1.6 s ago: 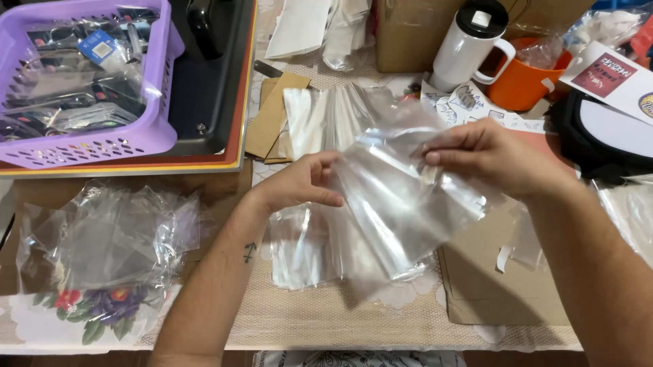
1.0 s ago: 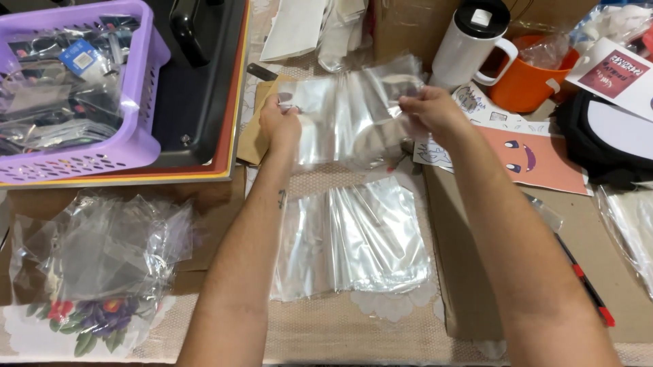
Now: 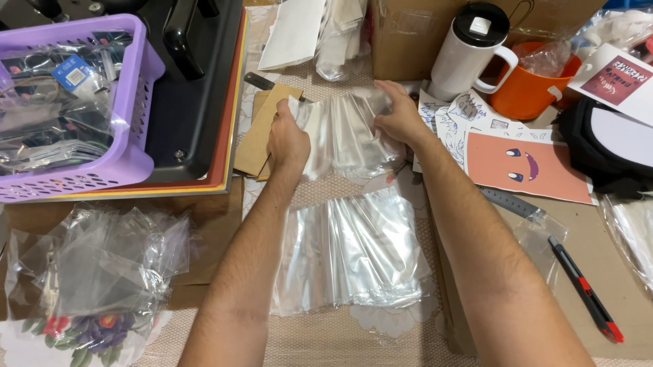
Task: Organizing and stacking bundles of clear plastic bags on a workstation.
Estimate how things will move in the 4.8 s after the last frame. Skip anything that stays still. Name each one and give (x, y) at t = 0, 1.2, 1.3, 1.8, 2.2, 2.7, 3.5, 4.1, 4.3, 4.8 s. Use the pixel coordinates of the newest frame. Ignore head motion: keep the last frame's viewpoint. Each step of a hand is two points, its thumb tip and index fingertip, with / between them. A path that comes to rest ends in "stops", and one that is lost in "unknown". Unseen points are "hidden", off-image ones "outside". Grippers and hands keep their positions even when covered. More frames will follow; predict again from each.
left hand: (291, 130)/(286, 103) (383, 287)/(385, 283) (376, 270)/(379, 268) (369, 270)/(388, 267) (381, 278)/(385, 272) (369, 264)/(369, 257) (380, 276)/(383, 271) (377, 272)/(375, 269) (374, 265)/(374, 264) (388, 285)/(388, 267)
right hand: (378, 121)/(374, 82) (441, 275)/(457, 268) (427, 294)/(434, 271) (413, 285)/(411, 281) (403, 259)/(398, 258) (415, 288)/(411, 277) (416, 265)/(408, 256) (408, 269)/(411, 261) (410, 264)/(410, 261) (409, 253)/(405, 253)

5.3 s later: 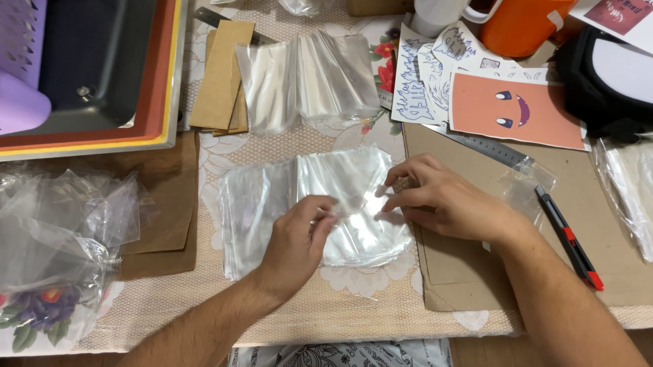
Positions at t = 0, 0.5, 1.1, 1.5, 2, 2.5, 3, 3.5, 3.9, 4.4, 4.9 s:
left hand: (334, 219)/(332, 209) (361, 248)/(357, 231) (332, 224)/(340, 225) (356, 242)/(359, 233) (344, 230)/(349, 229) (359, 246)/(359, 234) (347, 231)/(350, 231) (352, 235)/(342, 231) (351, 237)/(340, 233) (352, 240)/(339, 235) (349, 228)/(336, 231)
right hand: (404, 215)/(382, 214) (386, 217)/(388, 214) (389, 232)/(389, 220) (386, 223)/(390, 218) (388, 235)/(386, 195) (392, 215)/(408, 216) (392, 224)/(401, 201) (390, 232)/(392, 219) (393, 226)/(397, 193) (370, 239)/(376, 235) (360, 254)/(370, 239)

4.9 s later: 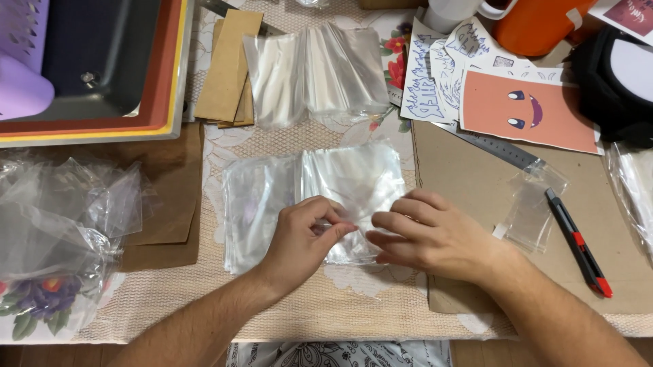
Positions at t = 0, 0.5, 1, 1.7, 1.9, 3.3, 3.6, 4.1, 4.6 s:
bundle of clear plastic bags: (311, 197) (312, 199) (314, 198) (314, 199) (313, 198) (314, 198) (313, 199) (313, 202) (330, 202)
left hand: (356, 226)/(342, 228) (336, 221)/(359, 227) (335, 228)/(373, 216) (354, 228)/(354, 227) (351, 220)/(350, 222) (343, 220)/(351, 219) (331, 218)/(336, 231) (369, 251)/(366, 228) (372, 252)/(377, 245)
right hand: (366, 253)/(377, 238) (391, 242)/(379, 229) (392, 228)/(387, 222) (404, 222)/(387, 217) (413, 227)/(409, 209) (413, 232)/(417, 210) (405, 229)/(398, 228) (390, 218)/(389, 214) (405, 150)/(369, 172)

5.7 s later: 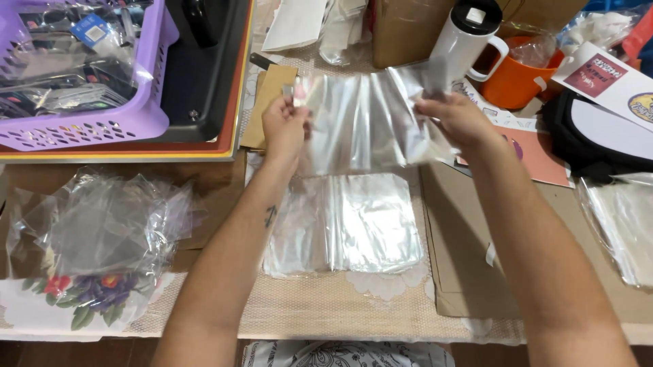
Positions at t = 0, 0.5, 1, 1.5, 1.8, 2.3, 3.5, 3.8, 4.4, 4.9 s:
bundle of clear plastic bags: (367, 119) (343, 112) (349, 104) (346, 115) stops
left hand: (307, 109)/(302, 100) (287, 107)/(283, 91) (338, 91)/(331, 70) (347, 109)/(341, 92) (361, 106)/(358, 84) (396, 269)/(396, 239) (368, 236)/(392, 224) (388, 252)/(387, 233) (371, 226)/(372, 228) (391, 250)/(385, 236)
right hand: (417, 105)/(415, 101) (382, 100)/(388, 93) (362, 89)/(367, 64) (348, 108)/(353, 92) (361, 107)/(370, 78) (413, 206)/(407, 202) (404, 260)/(400, 248) (399, 234)/(399, 229) (408, 247)/(406, 232) (403, 226)/(403, 223)

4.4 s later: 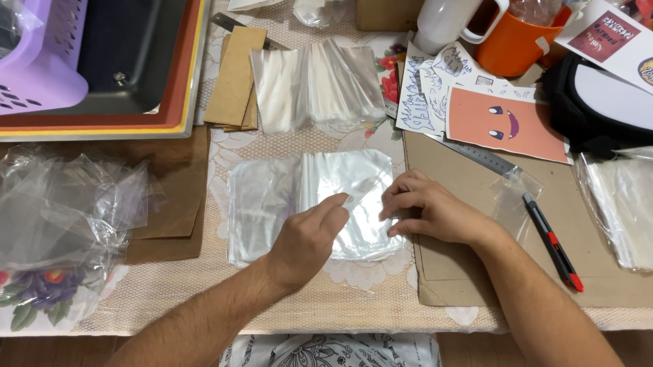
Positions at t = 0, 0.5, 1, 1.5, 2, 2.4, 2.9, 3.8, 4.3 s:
left hand: (342, 213)/(343, 216) (365, 240)/(359, 224) (347, 223)/(352, 219) (351, 227)/(361, 228) (348, 224)/(353, 221) (336, 221)/(342, 229) (347, 223)/(352, 219) (348, 228)/(349, 228) (336, 219)/(341, 215)
right hand: (385, 235)/(383, 219) (379, 212)/(379, 209) (387, 240)/(383, 218) (383, 232)/(383, 224) (389, 210)/(394, 196) (381, 230)/(380, 220) (388, 204)/(387, 190) (381, 208)/(384, 202) (384, 230)/(383, 220)

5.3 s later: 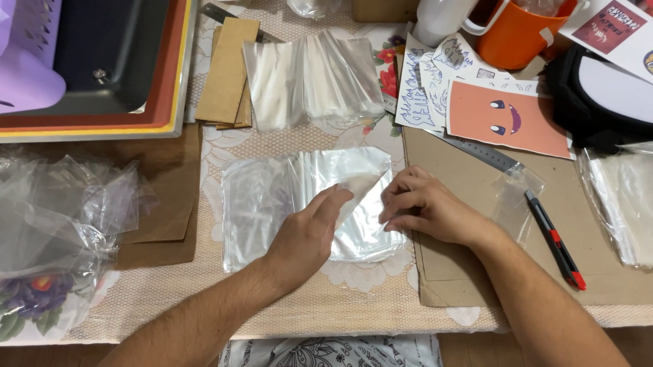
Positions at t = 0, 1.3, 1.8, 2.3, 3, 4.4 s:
bundle of clear plastic bags: (308, 206) (310, 206) (309, 205) (310, 205) (309, 208) (331, 69)
left hand: (334, 214)/(350, 199) (360, 250)/(357, 228) (344, 226)/(349, 225) (359, 243)/(357, 229) (350, 228)/(351, 227) (273, 64)/(259, 59)
right hand: (382, 230)/(382, 222) (380, 218)/(379, 211) (388, 231)/(388, 214) (382, 226)/(380, 219) (416, 165)/(388, 203) (388, 41)/(392, 42)

